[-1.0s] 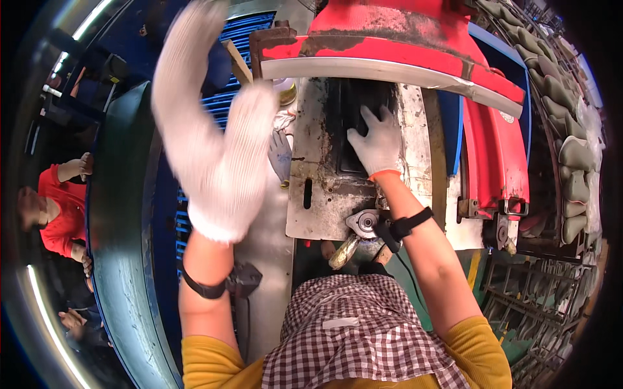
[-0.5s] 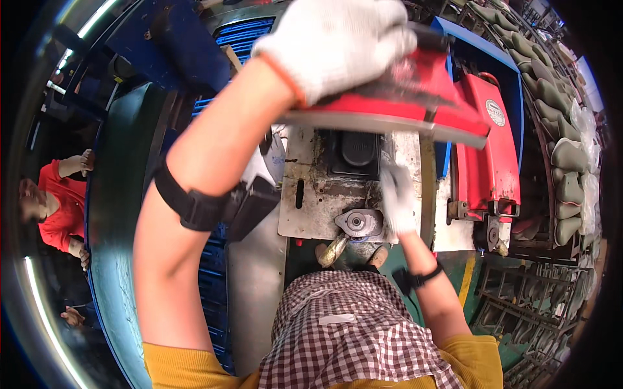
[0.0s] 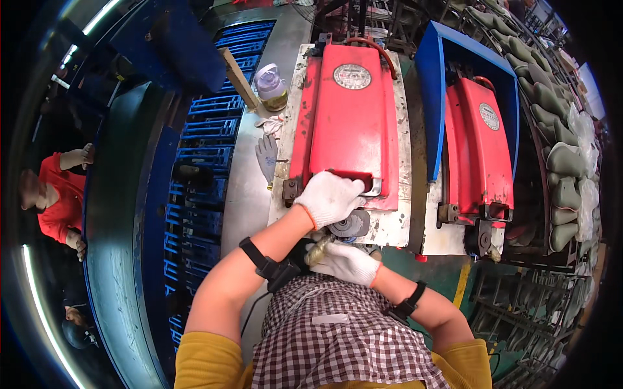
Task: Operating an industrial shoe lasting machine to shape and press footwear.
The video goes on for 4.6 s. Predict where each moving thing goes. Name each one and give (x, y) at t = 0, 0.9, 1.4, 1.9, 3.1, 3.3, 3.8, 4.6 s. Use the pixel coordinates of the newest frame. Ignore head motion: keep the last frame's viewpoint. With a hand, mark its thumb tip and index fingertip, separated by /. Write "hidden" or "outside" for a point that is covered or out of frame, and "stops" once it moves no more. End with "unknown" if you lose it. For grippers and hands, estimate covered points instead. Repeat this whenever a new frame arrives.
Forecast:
left hand: (360, 200)/(349, 194) (450, 233)/(458, 214) (446, 233)/(459, 222) (443, 233)/(458, 221) (453, 239)/(462, 230) (452, 234)/(463, 222) (478, 221)/(497, 212) (474, 220)/(493, 209)
right hand: (327, 246)/(312, 244) (494, 242)/(493, 245) (493, 241)/(488, 243) (493, 237)/(490, 239) (494, 242)/(492, 239) (491, 234)/(487, 237) (495, 236)/(489, 241) (477, 248)/(481, 245)

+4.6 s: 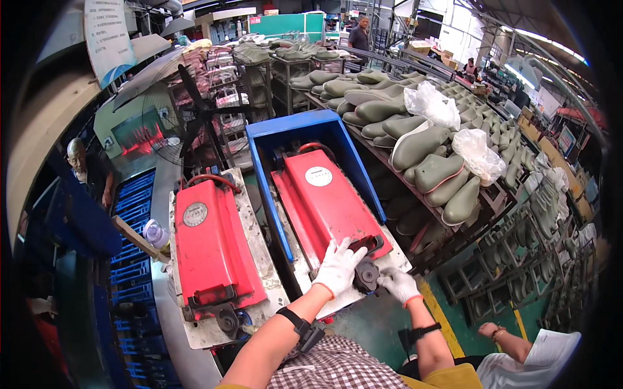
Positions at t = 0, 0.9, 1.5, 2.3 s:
red press lid with white round badge: (329, 206) (364, 161) (320, 141) hidden
black shoe on green last: hidden (334, 227) (234, 290) (129, 342)
left hand: (349, 267)/(361, 247) (352, 160)/(354, 139) (242, 321)/(236, 296) (134, 337)/(130, 352)
right hand: (377, 282)/(384, 275) (325, 243)/(334, 215) (275, 306)/(265, 287) (266, 321)/(257, 313)

